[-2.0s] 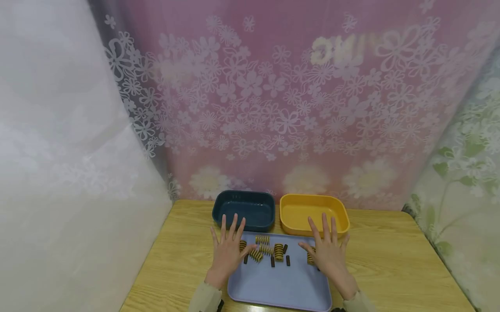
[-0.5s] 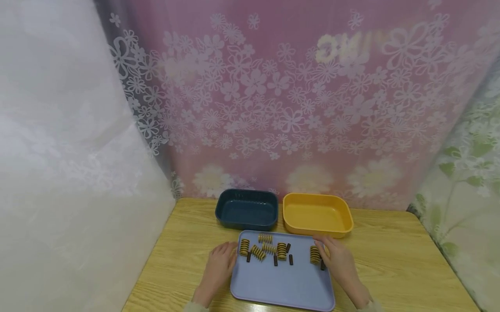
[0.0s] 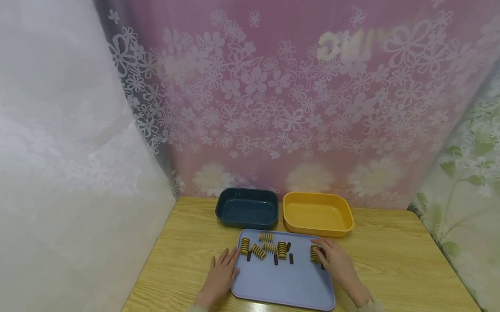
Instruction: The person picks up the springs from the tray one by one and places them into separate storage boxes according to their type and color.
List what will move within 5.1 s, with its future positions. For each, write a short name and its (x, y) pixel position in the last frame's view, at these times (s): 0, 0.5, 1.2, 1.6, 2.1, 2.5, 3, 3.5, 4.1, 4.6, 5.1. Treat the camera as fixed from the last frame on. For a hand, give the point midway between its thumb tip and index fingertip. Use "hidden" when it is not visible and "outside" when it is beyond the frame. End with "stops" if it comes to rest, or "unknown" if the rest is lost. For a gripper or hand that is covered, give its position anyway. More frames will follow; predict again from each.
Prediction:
large yellow spring: (315, 254) (315, 253) (316, 252) (316, 252) (316, 252) (316, 252) (315, 254) (310, 253) (311, 239) (313, 216) (312, 216)
right hand: (317, 245) (315, 249) (317, 251) (317, 251) (317, 251) (318, 251) (316, 254) (313, 251) (313, 237) (315, 216) (315, 214)

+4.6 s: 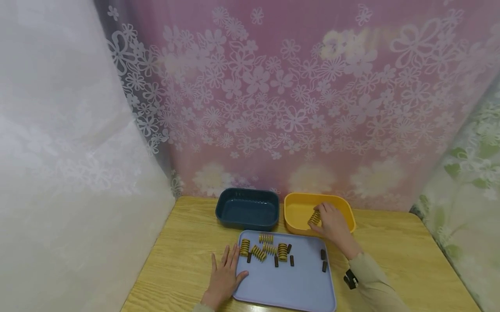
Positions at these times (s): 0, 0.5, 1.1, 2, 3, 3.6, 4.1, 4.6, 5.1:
large yellow spring: (315, 218) (312, 216) (311, 220) hidden (318, 229) stops
large yellow spring: (283, 252) (283, 252) (283, 252) (283, 252) (283, 252) (282, 252) (282, 253) (282, 246) (289, 235)
right hand: (317, 218) (317, 215) (317, 221) (310, 212) (292, 239) (285, 251) (285, 252) (285, 246) (293, 235)

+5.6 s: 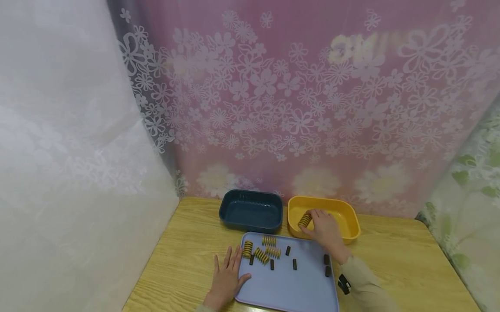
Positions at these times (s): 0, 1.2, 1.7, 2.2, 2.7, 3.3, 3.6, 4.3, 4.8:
small brown spring: (287, 250) (287, 250) (287, 250) (287, 250) (287, 250) (288, 251) (288, 252) (284, 238) (274, 219)
right hand: (309, 222) (314, 221) (319, 217) (314, 226) (298, 240) (293, 253) (292, 252) (289, 238) (277, 219)

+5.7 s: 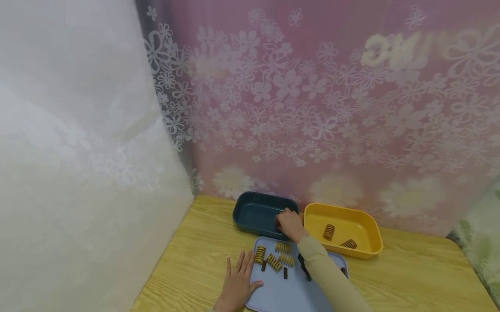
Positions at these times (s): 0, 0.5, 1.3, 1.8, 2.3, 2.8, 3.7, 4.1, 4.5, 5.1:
small brown spring: hidden hidden hidden hidden hidden hidden (341, 271) (339, 271) (328, 255) (304, 227)
right hand: (282, 226) (282, 224) (297, 219) (318, 237) (332, 252) (340, 265) (343, 272) (342, 273) (333, 253) (306, 226)

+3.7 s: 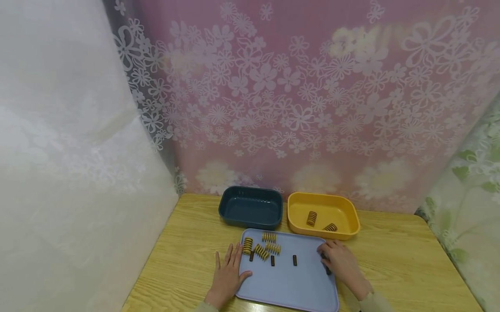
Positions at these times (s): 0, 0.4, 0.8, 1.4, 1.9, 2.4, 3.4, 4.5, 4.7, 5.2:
small brown spring: (323, 255) (321, 255) (311, 241) (287, 216) (269, 212) (265, 214) hidden hidden hidden hidden
right hand: (325, 256) (324, 256) (315, 239) (289, 215) (271, 210) (269, 215) (269, 210) (309, 226) (316, 234) (332, 258)

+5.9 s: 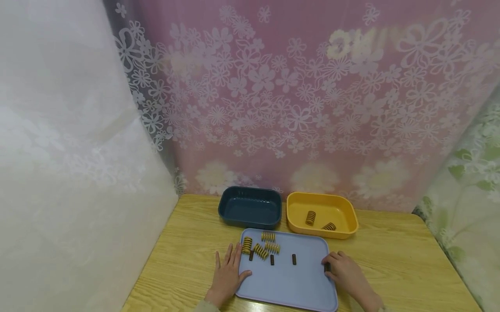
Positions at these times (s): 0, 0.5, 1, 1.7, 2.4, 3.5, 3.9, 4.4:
small brown spring: (327, 268) (319, 259) (308, 249) (279, 210) (270, 212) hidden hidden (272, 217)
right hand: (329, 269) (321, 261) (311, 250) (282, 212) (273, 214) (269, 212) (274, 214) (292, 221)

